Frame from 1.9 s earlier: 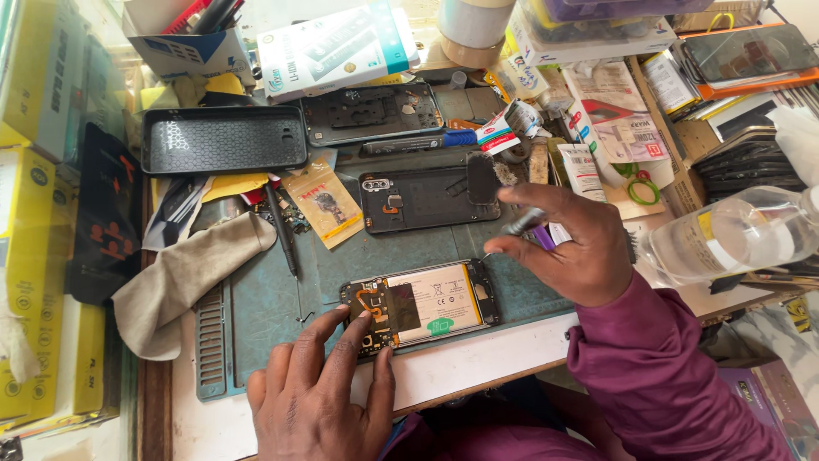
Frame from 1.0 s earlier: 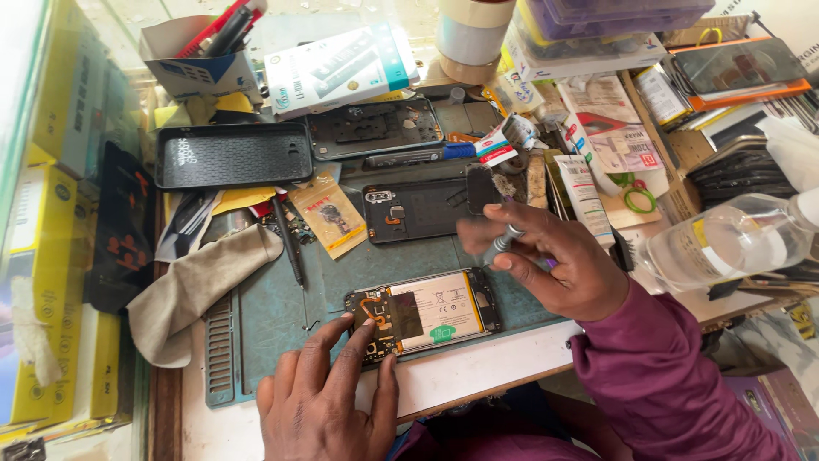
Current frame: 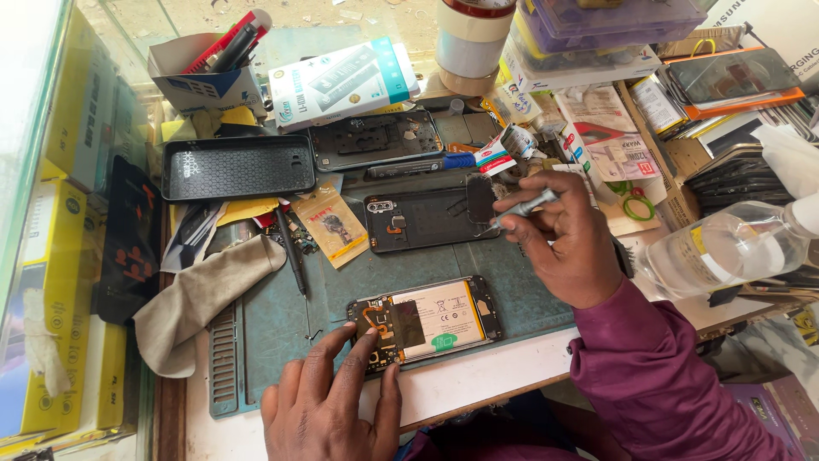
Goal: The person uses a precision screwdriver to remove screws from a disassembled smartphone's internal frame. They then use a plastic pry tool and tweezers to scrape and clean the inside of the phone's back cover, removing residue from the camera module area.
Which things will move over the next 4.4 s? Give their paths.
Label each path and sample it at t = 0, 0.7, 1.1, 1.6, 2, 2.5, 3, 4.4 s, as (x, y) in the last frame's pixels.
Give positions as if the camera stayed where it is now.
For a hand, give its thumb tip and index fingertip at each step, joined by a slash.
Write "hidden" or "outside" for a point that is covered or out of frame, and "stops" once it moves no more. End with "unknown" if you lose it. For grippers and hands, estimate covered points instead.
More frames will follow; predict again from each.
silver precision screwdriver: (522, 209) (524, 257) (517, 272) (511, 280) (510, 292) (518, 333) (533, 335) (521, 336)
right hand: (511, 220)/(530, 179) (507, 276)/(518, 205) (498, 300)/(500, 227) (493, 313)/(488, 240) (493, 326)/(488, 257) (531, 351)/(528, 309) (547, 354)/(553, 311) (522, 356)/(526, 307)

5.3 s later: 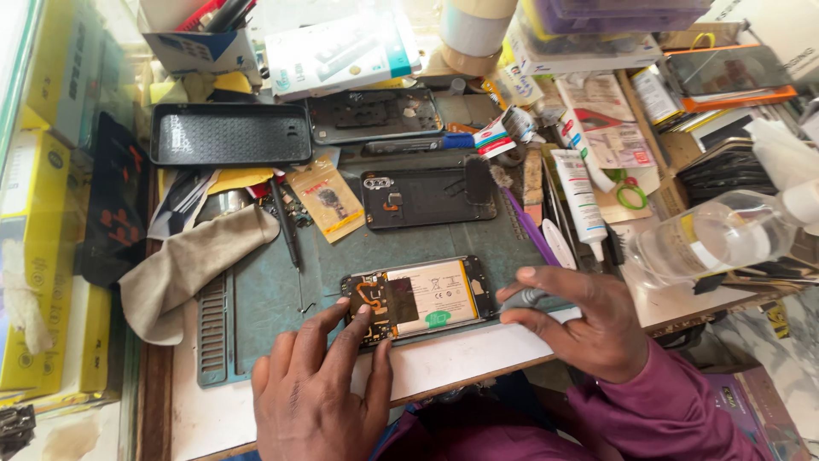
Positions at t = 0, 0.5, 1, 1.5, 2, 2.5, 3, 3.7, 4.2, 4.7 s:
silver precision screwdriver: (518, 300) (520, 181) (523, 187) (500, 227) (495, 223) (494, 223) (481, 257) (486, 257) (489, 259) (494, 250)
right hand: (510, 319)/(524, 268) (506, 198)/(524, 151) (504, 204)/(525, 155) (486, 244)/(497, 178) (479, 238)/(485, 174) (478, 243)/(486, 178) (476, 277)/(473, 228) (487, 279)/(487, 223) (484, 284)/(484, 224) (482, 277)/(485, 218)

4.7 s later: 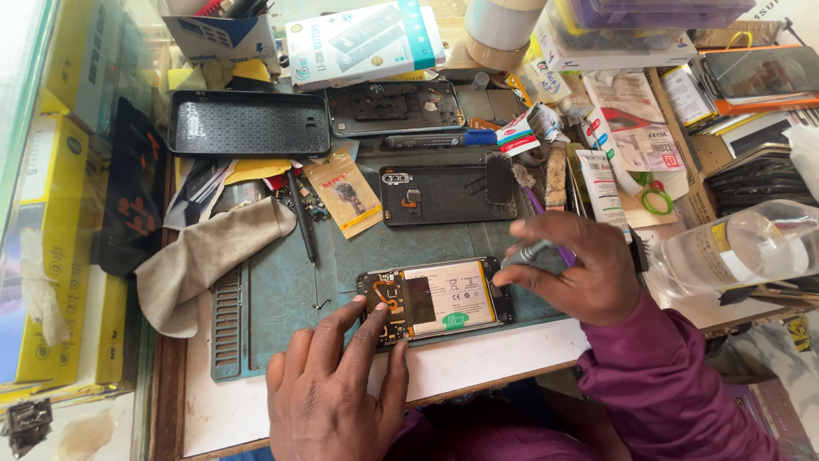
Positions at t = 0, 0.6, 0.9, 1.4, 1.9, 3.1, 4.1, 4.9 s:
silver precision screwdriver: (523, 255) (516, 257) (515, 264) (516, 264) (560, 229) (592, 166) (486, 229) (496, 239)
small black patch with gold letters: (499, 178) (499, 178) (499, 178) (499, 178) (499, 178) (562, 175) (564, 184) (564, 184)
right hand: (508, 282)/(517, 222) (511, 289)/(513, 223) (510, 290)/(519, 226) (507, 286)/(517, 225) (535, 253)/(542, 184) (572, 175)/(571, 141) (464, 253)/(467, 242) (474, 248)/(480, 233)

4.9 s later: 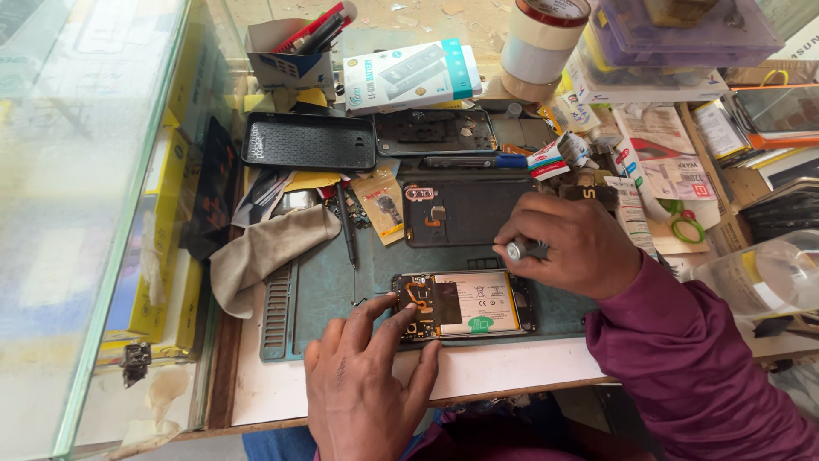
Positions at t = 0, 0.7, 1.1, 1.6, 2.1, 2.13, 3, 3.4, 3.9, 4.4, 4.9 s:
silver precision screwdriver: (522, 250) (524, 271) (508, 299) (522, 217) (512, 224) stops
opened smartphone with exposed battery: (463, 305) (462, 292) hidden hidden hidden hidden hidden hidden hidden (445, 278) (445, 278)
black phone back cover with camera lenses: (467, 213) (464, 234) (444, 278) (443, 281) (443, 281) (443, 281) (443, 281) (443, 281) (447, 286) (426, 324) (430, 350)
purple plastic brush tool: (570, 231) (570, 231) (570, 231) (570, 231) (570, 231) (570, 231) (570, 231) (573, 270) (575, 255) (555, 312) (538, 333)
left hand: (430, 352)/(409, 306) (437, 313)/(410, 299) (411, 337)/(385, 335) (411, 344)/(383, 337) (408, 349)/(377, 351) (408, 349)/(376, 350) (406, 353)/(378, 354) (409, 350)/(368, 298) (425, 343)/(369, 265) (394, 390)/(356, 289) (407, 426)/(361, 302)
right hand: (501, 256)/(507, 243) (504, 278)/(515, 263) (502, 313)/(500, 296) (513, 229)/(510, 198) (641, 190)/(645, 170) (660, 196)/(663, 175) (589, 245)/(607, 246) (566, 277)/(590, 270) (586, 275)/(597, 268) (593, 317)/(572, 285) (570, 340)/(548, 310)

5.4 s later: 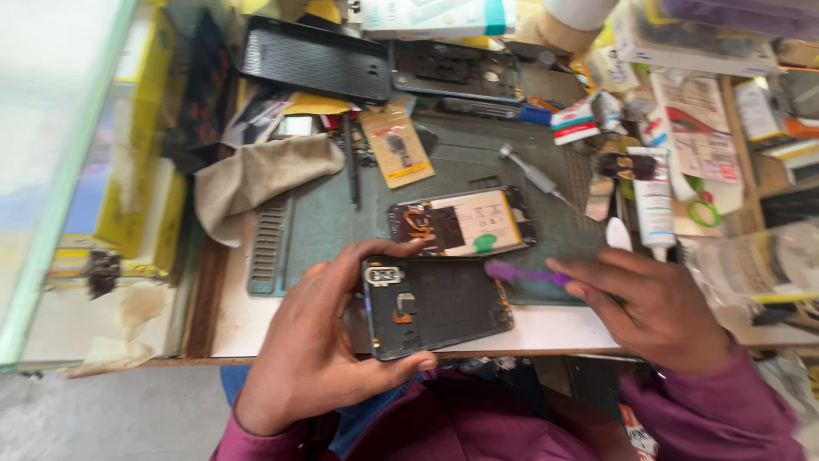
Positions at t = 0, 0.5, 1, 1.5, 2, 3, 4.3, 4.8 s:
black phone back cover with camera lenses: (438, 305) (437, 306) (433, 308) (433, 308) (428, 311) (432, 316) (422, 322) (425, 323)
purple plastic brush tool: (544, 275) (559, 298) (542, 272) (554, 294) (544, 279) (585, 195) (562, 201) (562, 201)
left hand: (428, 366)/(402, 248) (428, 362)/(403, 246) (425, 365)/(399, 250) (423, 365)/(394, 249) (417, 360)/(395, 250) (423, 381)/(394, 247) (413, 390)/(381, 267) (411, 390)/(384, 265)
right hand: (579, 290)/(560, 262) (583, 300)/(555, 269) (580, 295)/(558, 261) (580, 301)/(549, 266) (583, 298)/(559, 265) (612, 225)/(616, 204) (611, 224)/(627, 239) (602, 221)/(617, 225)

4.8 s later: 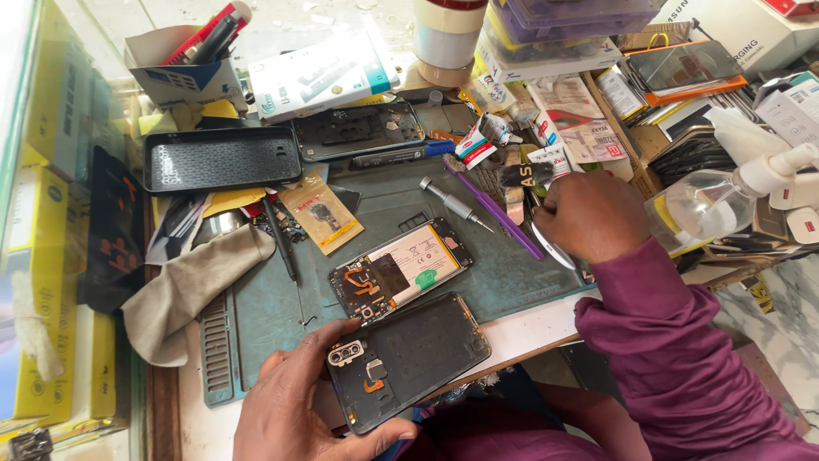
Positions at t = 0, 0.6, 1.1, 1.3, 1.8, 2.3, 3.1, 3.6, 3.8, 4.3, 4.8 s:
black phone back cover with camera lenses: (408, 362) (409, 360) (412, 350) (413, 348) (412, 337) (412, 329) (408, 349) (390, 367) (393, 370) (402, 364) (405, 369)
metal tweezers: (531, 200) (546, 204) (564, 213) (574, 229) (552, 219) (526, 272) (573, 288) (536, 314) (535, 307) (544, 294) (541, 303)
left hand: (409, 438)/(350, 321) (410, 434)/(351, 316) (415, 426)/(353, 316) (415, 424)/(354, 319) (419, 418)/(351, 308) (417, 405)/(345, 295) (419, 422)/(341, 315) (408, 421)/(324, 336) (409, 423)/(328, 340) (399, 419)/(333, 337) (409, 442)/(344, 345)
right hand: (537, 215)/(551, 215) (536, 217)/(547, 210) (567, 224)/(576, 214) (571, 218)/(578, 211) (556, 248)/(533, 203) (503, 295)/(495, 276) (539, 303)/(531, 293) (498, 332)/(493, 316) (488, 327)/(492, 310) (489, 312)/(503, 300) (494, 318)/(498, 309)

